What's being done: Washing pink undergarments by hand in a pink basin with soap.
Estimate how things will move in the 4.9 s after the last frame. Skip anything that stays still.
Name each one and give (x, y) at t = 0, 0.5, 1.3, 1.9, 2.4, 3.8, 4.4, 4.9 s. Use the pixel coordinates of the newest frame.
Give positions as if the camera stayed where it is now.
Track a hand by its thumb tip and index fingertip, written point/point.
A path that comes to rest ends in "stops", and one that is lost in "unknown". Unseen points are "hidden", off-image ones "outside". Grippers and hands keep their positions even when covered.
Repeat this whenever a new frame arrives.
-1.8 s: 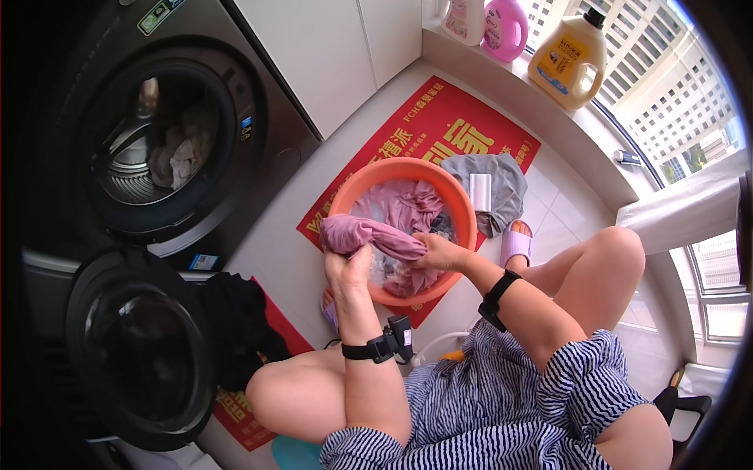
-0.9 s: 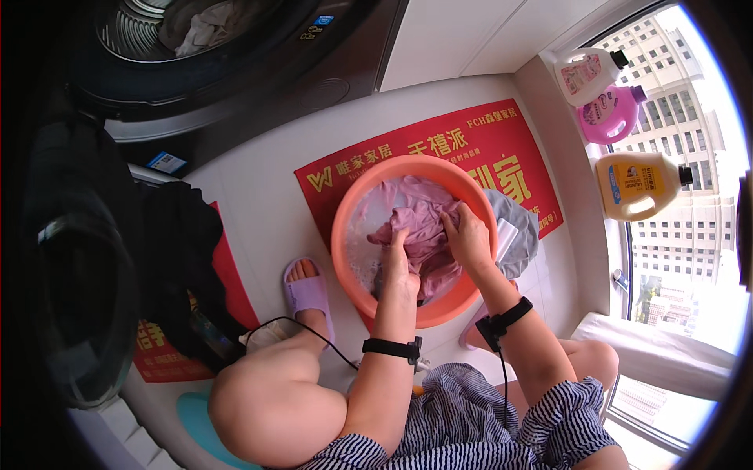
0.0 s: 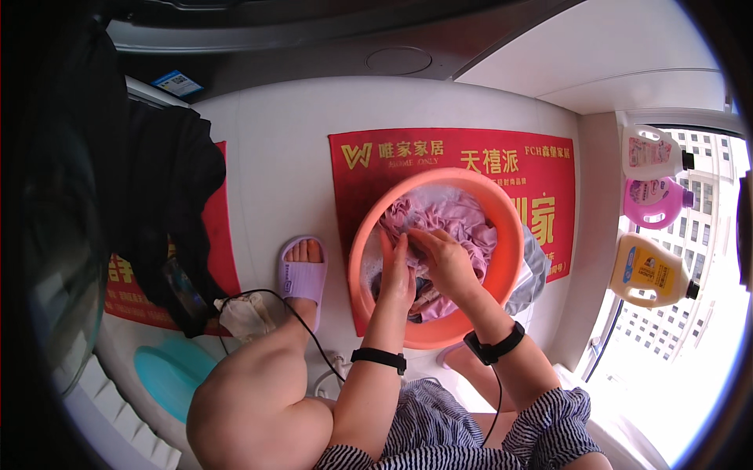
pink garment with beige lining: (414, 228) (435, 253) (418, 242) (428, 261) (428, 254) (426, 265) (406, 233) (426, 240)
left hand: (407, 238)/(391, 226) (407, 239)/(422, 226) (407, 264)/(387, 240) (406, 238)/(420, 228) (403, 236)/(420, 230) (408, 244)/(420, 238) (404, 256)/(379, 235) (420, 267)/(426, 274)
right hand: (433, 256)/(418, 229) (418, 286)/(427, 285) (420, 250)/(411, 238) (427, 320)/(416, 295) (433, 232)/(440, 232) (414, 289)/(419, 276) (413, 259)/(414, 220) (457, 233)/(443, 207)

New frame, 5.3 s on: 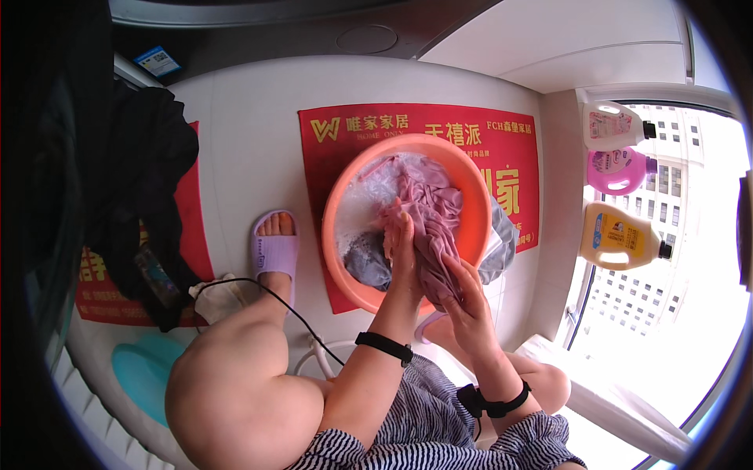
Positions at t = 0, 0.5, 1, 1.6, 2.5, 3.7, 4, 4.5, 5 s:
pink garment with beige lining: (431, 241) (416, 230) (394, 205) (381, 199) (415, 224) (385, 195) (399, 226) (415, 226) (398, 207)
left hand: (397, 217)/(407, 203) (411, 210)/(418, 199) (374, 216)/(377, 212) (380, 231)/(380, 231) (410, 222)/(412, 208) (375, 218)/(356, 217) (381, 208)/(385, 197) (400, 210)/(405, 199) (381, 215)/(378, 208)
right hand: (443, 293)/(445, 256) (411, 271)/(417, 251) (411, 218)/(423, 186) (403, 212)/(395, 201) (407, 250)/(418, 231) (397, 212)/(385, 192) (406, 285)/(395, 252) (404, 272)/(413, 255) (428, 204)/(427, 189)

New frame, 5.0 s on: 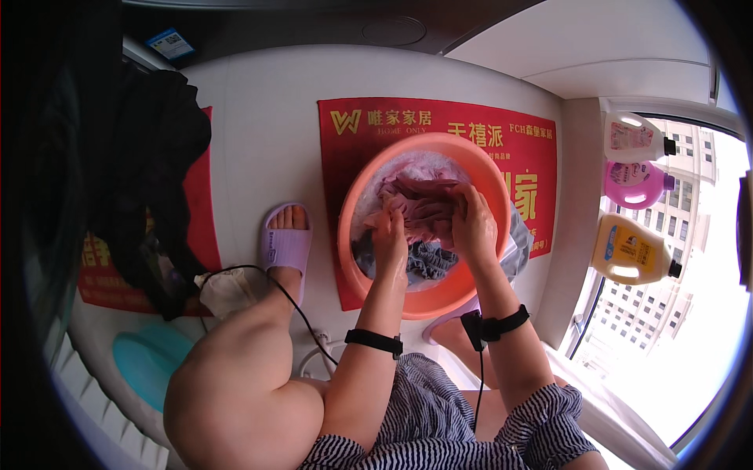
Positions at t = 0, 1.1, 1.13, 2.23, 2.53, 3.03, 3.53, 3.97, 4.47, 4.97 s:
pink garment with beige lining: (421, 208) (439, 263) (442, 264) (462, 243) (464, 247) (456, 253) (448, 241) (458, 208) (437, 212) (428, 217)
left hand: (403, 214)/(400, 206) (419, 223)/(417, 209) (425, 226)/(426, 210) (433, 224)/(473, 226) (457, 231)/(483, 233) (472, 248)/(483, 246) (478, 241)/(490, 247) (478, 227)/(487, 218) (500, 251)/(501, 247) (449, 225)/(466, 223)
right hand: (452, 207)/(452, 191) (464, 312)/(445, 291) (464, 313)/(446, 291) (477, 253)/(487, 223) (444, 295)/(465, 270) (464, 282)/(486, 269) (497, 269)/(493, 264) (574, 269)/(560, 262) (526, 269)/(513, 262) (503, 281)/(497, 277)

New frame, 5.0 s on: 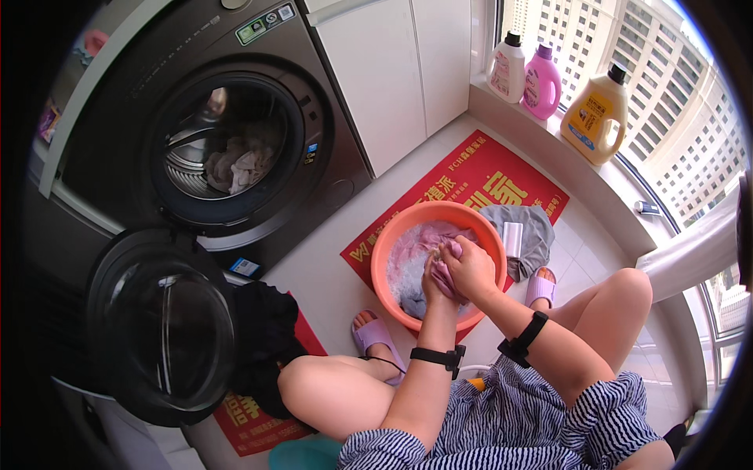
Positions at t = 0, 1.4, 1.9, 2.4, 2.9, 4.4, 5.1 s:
pink garment with beige lining: (446, 266) (431, 222) (246, 128) (254, 161) stops
pink pants with elastic waistband: (418, 243) (418, 243) (418, 243) (418, 243) (418, 243) (433, 256) (458, 250)
left hand: (435, 255)/(435, 245) (406, 259)/(424, 247) (415, 256)/(425, 247) (425, 261)/(428, 256) (434, 290)/(419, 288) (439, 261)/(438, 253) (452, 268)/(424, 248)
right hand: (441, 248)/(452, 251) (424, 217)/(416, 199) (236, 118)/(260, 93) (346, 181)/(347, 171) (445, 277)/(438, 251) (437, 260)/(449, 260) (482, 210)/(472, 225)

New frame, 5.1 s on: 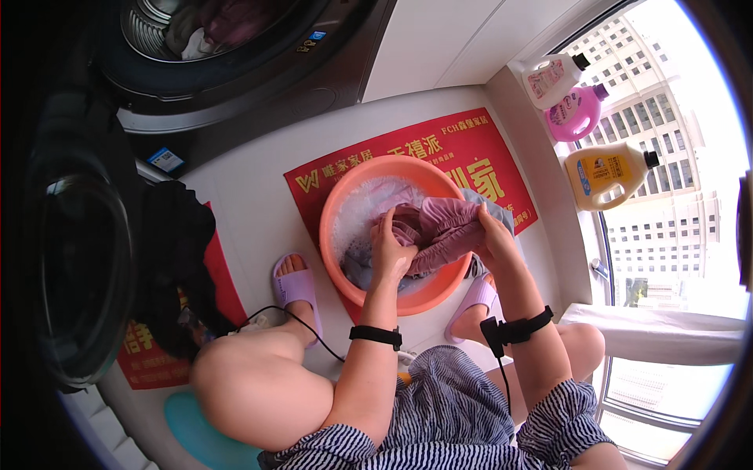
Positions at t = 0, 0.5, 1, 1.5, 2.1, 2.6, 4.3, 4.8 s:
pink pants with elastic waistband: (438, 230) (444, 237) (436, 238) (441, 214) (546, 92) (592, 114) (443, 218) (434, 213)
left hand: (418, 244)/(395, 208) (383, 222)/(374, 225) (484, 231)/(486, 213) (347, 132)/(362, 126) outside unknown
right hand: (485, 202)/(463, 210) (506, 217)/(490, 208) (417, 239)/(431, 217) (518, 206)/(511, 190) (709, 125)/(697, 100) unknown

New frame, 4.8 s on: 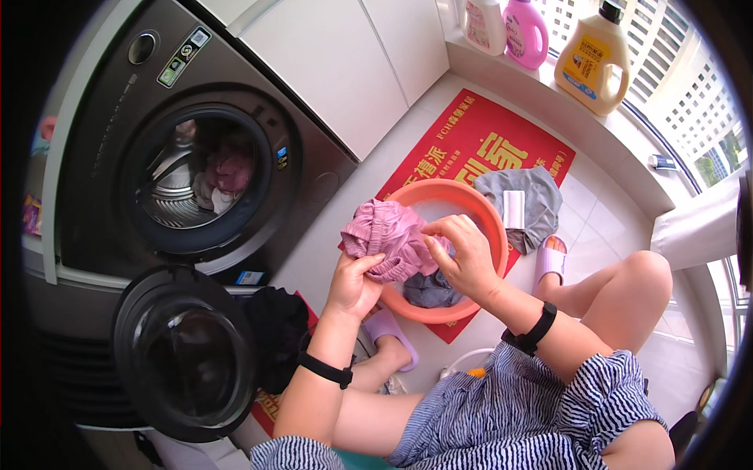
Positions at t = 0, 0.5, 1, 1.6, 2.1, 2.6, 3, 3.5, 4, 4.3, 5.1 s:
pink pants with elastic waistband: (388, 240) (404, 235) (399, 226) (380, 219) (384, 241) (395, 239) (399, 247) (369, 212) (368, 211) (374, 200) (384, 205)
white soap bar: (514, 209) (511, 208) (520, 197) (418, 157) (366, 191) (371, 181) (371, 175) (405, 172) (416, 193) (405, 206) (453, 123)
left hand: (382, 254)/(381, 219) (391, 253)/(389, 223) (382, 250)/(383, 216) (368, 247)/(373, 196) (343, 221)/(376, 194) (329, 211)/(384, 183) (371, 215)/(393, 190) (328, 203)/(357, 184) (337, 199)/(363, 176) (343, 200)/(373, 176) (303, 199)/(310, 185)
right hand: (430, 244)/(431, 233) (509, 220)/(527, 206) (511, 208)/(534, 196) (424, 186)/(435, 106) (375, 220)/(353, 177) (378, 217)/(354, 177) (380, 200)/(363, 160) (406, 165)/(394, 152) (422, 163)/(403, 163) (386, 247)/(406, 176) (456, 150)/(433, 129)

